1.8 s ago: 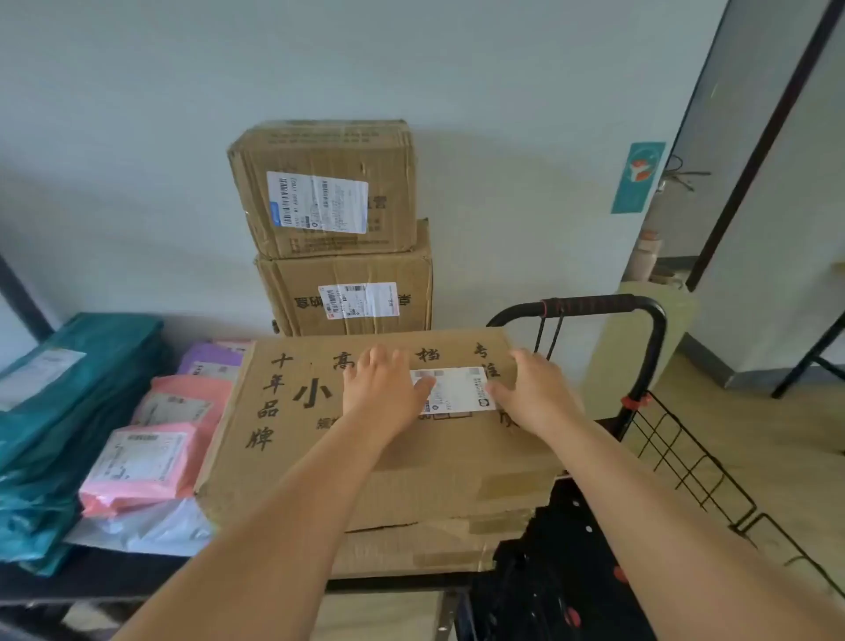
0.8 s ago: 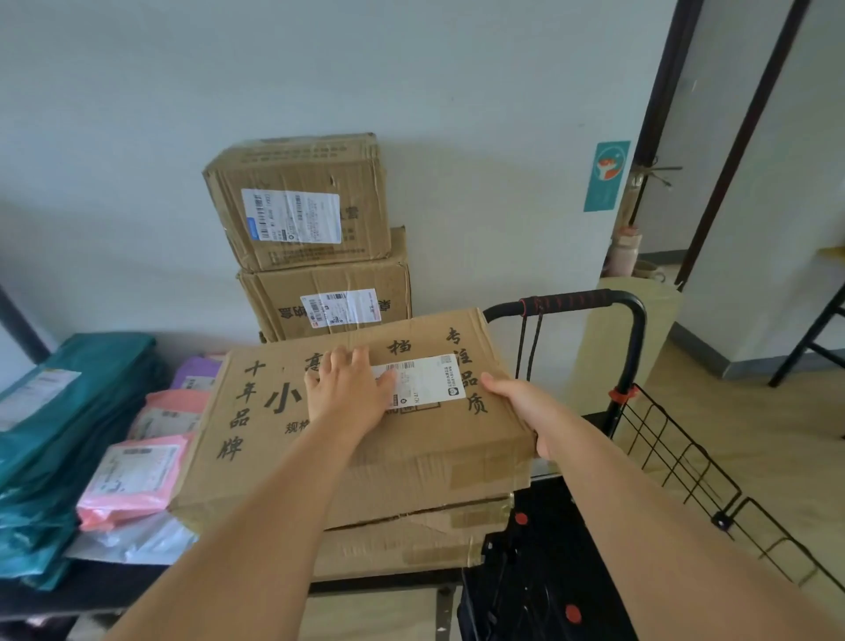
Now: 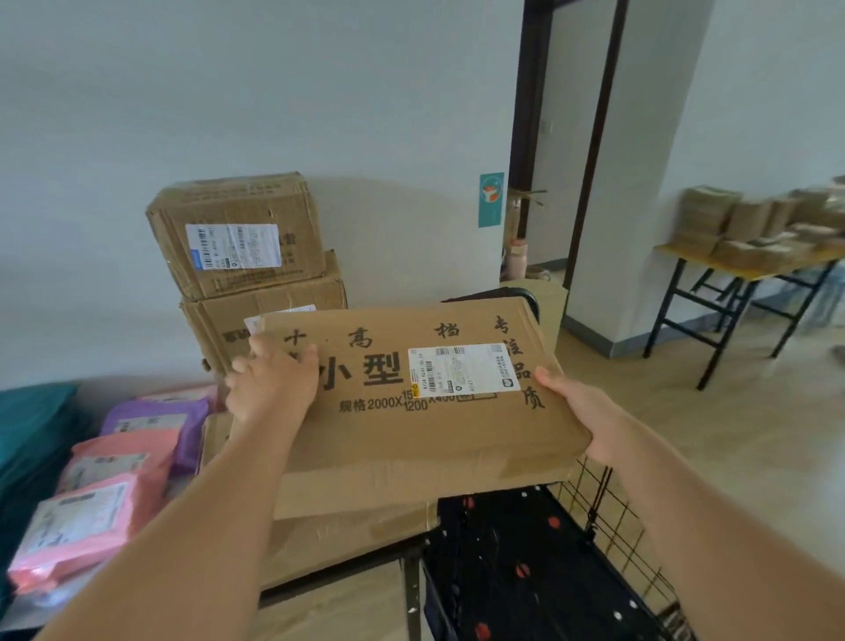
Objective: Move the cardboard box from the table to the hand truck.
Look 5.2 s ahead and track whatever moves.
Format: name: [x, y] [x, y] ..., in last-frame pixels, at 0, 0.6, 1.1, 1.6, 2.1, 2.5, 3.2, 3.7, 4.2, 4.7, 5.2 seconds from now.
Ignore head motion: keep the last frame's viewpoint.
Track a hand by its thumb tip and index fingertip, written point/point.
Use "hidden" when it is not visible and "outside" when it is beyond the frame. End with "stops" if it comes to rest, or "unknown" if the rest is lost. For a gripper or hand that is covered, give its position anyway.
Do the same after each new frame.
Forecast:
flat printed cardboard box with yellow-tabbed label: [416, 397] [559, 382] [568, 443] [550, 480] [542, 489] [542, 473] [533, 465] [534, 487] [532, 523] [508, 535] [505, 546]
left hand: [309, 345]/[252, 342] [489, 350]/[439, 340] [530, 427]/[472, 419] [520, 474]/[457, 456] [492, 496]/[460, 499] [493, 484]/[456, 482] [488, 451]/[455, 476] [493, 469]/[453, 480] [504, 514]/[465, 516] [488, 526]/[450, 523] [480, 542]/[445, 531]
right hand: [530, 375]/[529, 389] [666, 369]/[676, 376] [663, 420]/[672, 431] [635, 471]/[632, 472] [627, 484]/[635, 479] [625, 455]/[627, 437] [602, 408]/[611, 416] [596, 437]/[608, 438] [580, 486]/[586, 460] [551, 503]/[549, 484] [555, 522]/[548, 496]

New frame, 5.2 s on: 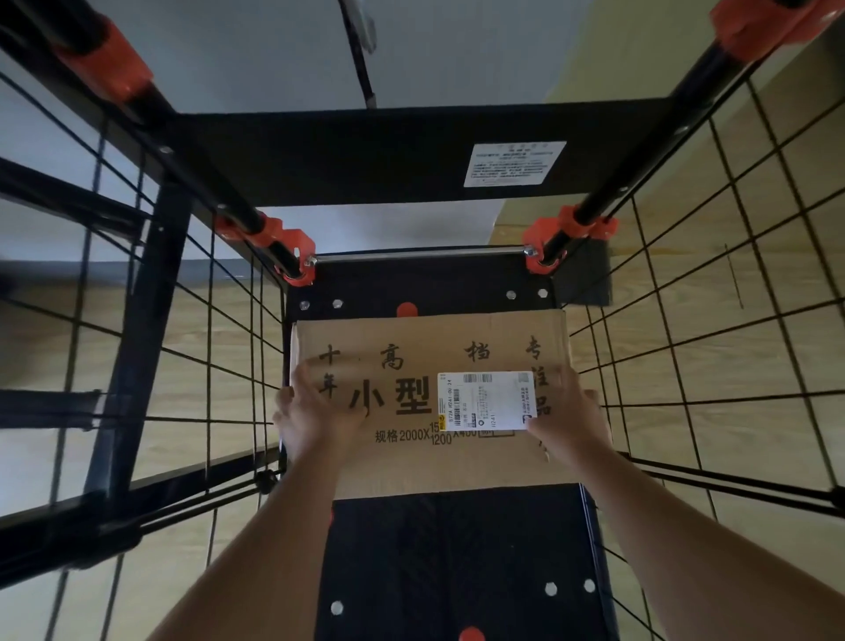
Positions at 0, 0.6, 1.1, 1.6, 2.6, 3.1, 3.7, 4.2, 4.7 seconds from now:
flat creased cardboard box with glossy tape: outside outside outside outside outside outside outside outside [291, 170]
left hand: [363, 408]/[308, 362] [364, 406]/[308, 366] [368, 379]/[345, 354] unknown
right hand: [536, 423]/[556, 368] [525, 418]/[546, 368] [525, 380]/[532, 361] unknown

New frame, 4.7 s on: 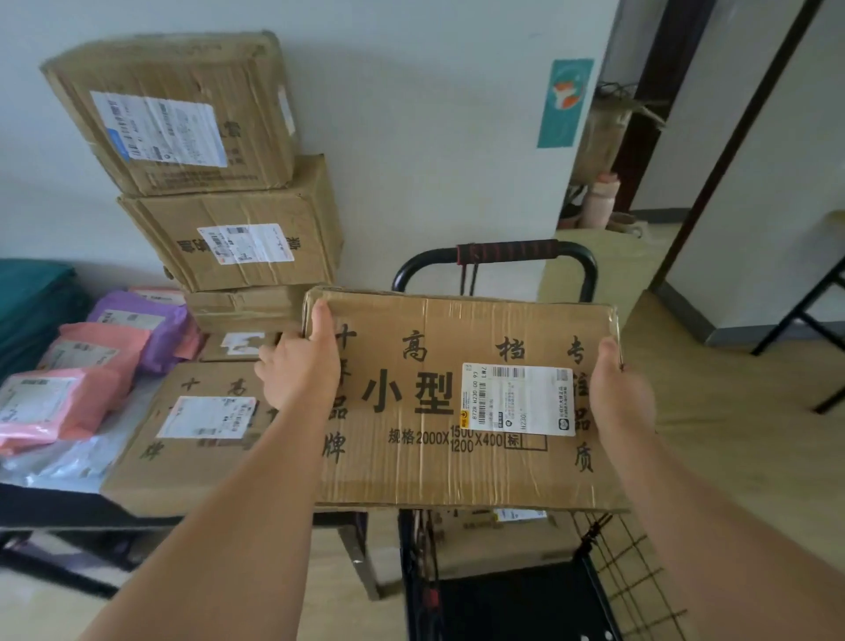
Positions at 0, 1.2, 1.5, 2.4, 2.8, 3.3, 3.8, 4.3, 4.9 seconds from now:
flat creased cardboard box with glossy tape: [462, 400] [549, 573] outside outside outside outside [518, 640] [518, 636] [504, 601]
left hand: [316, 302]/[288, 339] [485, 560]/[445, 531] [483, 600]/[454, 600] [462, 619]/[423, 627] [456, 596]/[430, 605] [446, 586]/[424, 595] [441, 572]/[424, 566] [457, 557]/[428, 526] [478, 519]/[462, 509]
right hand: [611, 339]/[594, 380] [717, 494]/[697, 536] [664, 556]/[661, 574] [591, 580]/[602, 598] [583, 568]/[592, 589] [582, 571]/[584, 585] [572, 547]/[580, 520] [559, 548]/[567, 519] [544, 508]/[545, 499]

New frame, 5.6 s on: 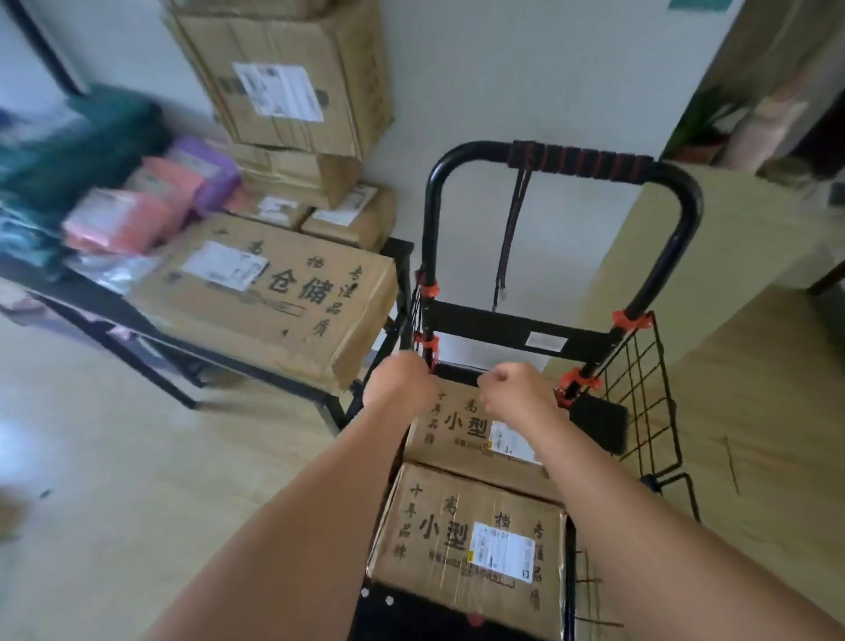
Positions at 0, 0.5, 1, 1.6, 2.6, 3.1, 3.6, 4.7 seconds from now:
flat printed cardboard box with red-cornered label: [264, 293] [264, 293] [264, 293] [331, 333] [339, 303] [462, 325] [563, 380] [490, 540]
left hand: [426, 378]/[423, 381] [289, 314]/[286, 314] [200, 260]/[201, 246] [208, 264]/[189, 242] [196, 214]/[163, 211] [343, 234]/[300, 226] [450, 303]/[415, 292] [415, 496]/[395, 492]
right hand: [487, 376]/[477, 396] [365, 318]/[362, 331] [331, 288]/[323, 297] [350, 314]/[364, 333] [401, 292]/[417, 318] [595, 351]/[606, 380] [743, 418]/[739, 454] [588, 566]/[594, 578]

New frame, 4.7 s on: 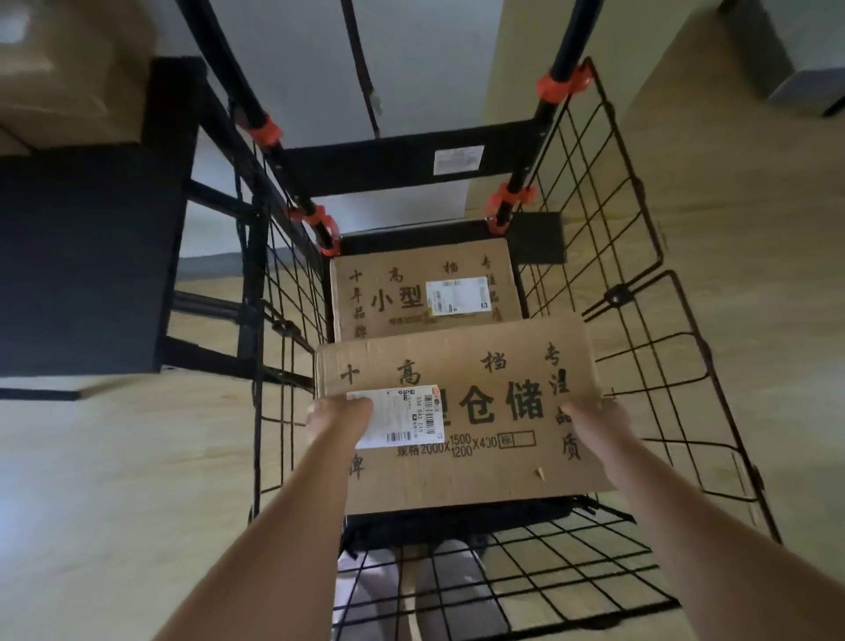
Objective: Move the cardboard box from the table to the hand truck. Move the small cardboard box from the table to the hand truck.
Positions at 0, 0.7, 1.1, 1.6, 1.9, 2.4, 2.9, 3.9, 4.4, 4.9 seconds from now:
flat printed cardboard box with red-cornered label: [459, 412] [446, 426] [451, 423] [445, 334] [432, 284] [426, 283] [415, 284] stops
left hand: [359, 411]/[335, 413] [365, 431]/[333, 429] [366, 424]/[336, 424] [359, 343]/[327, 335] [363, 298]/[327, 277] [359, 303]/[324, 269] [381, 290]/[367, 268] outside unknown
right hand: [567, 405]/[577, 417] [537, 421]/[543, 429] [539, 421]/[547, 424] [539, 329]/[558, 327] [515, 283]/[531, 275] [505, 287]/[521, 274] [472, 280]/[474, 279] outside outside unknown

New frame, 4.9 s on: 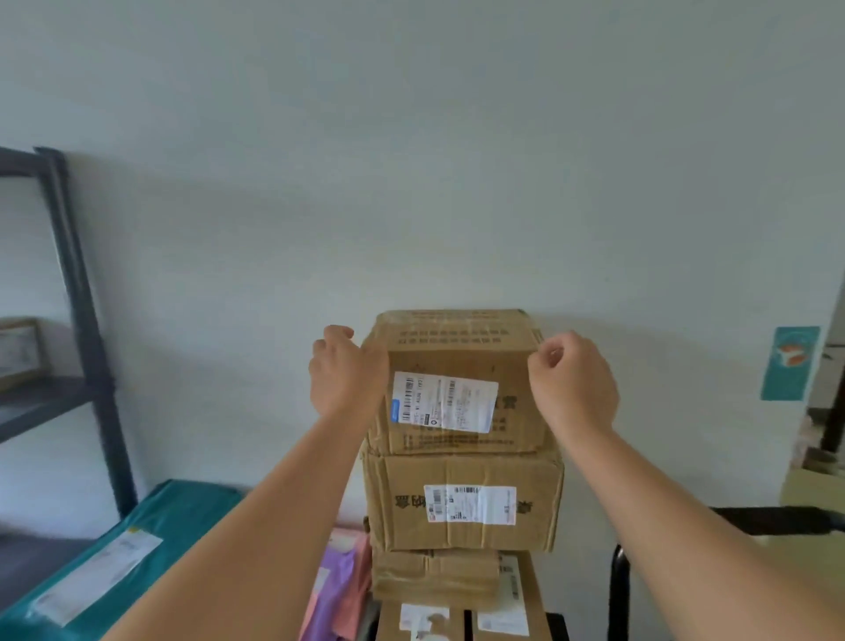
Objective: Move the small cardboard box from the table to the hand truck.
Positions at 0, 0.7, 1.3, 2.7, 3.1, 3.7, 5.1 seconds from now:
small cardboard box with blue-marked label: [456, 383] [447, 379] [433, 342] outside outside outside outside
left hand: [369, 335]/[345, 329] [378, 332]/[384, 358] [376, 282]/[364, 308] outside outside outside outside
right hand: [545, 351]/[542, 351] [532, 330]/[524, 350] [532, 293]/[521, 322] outside outside outside outside

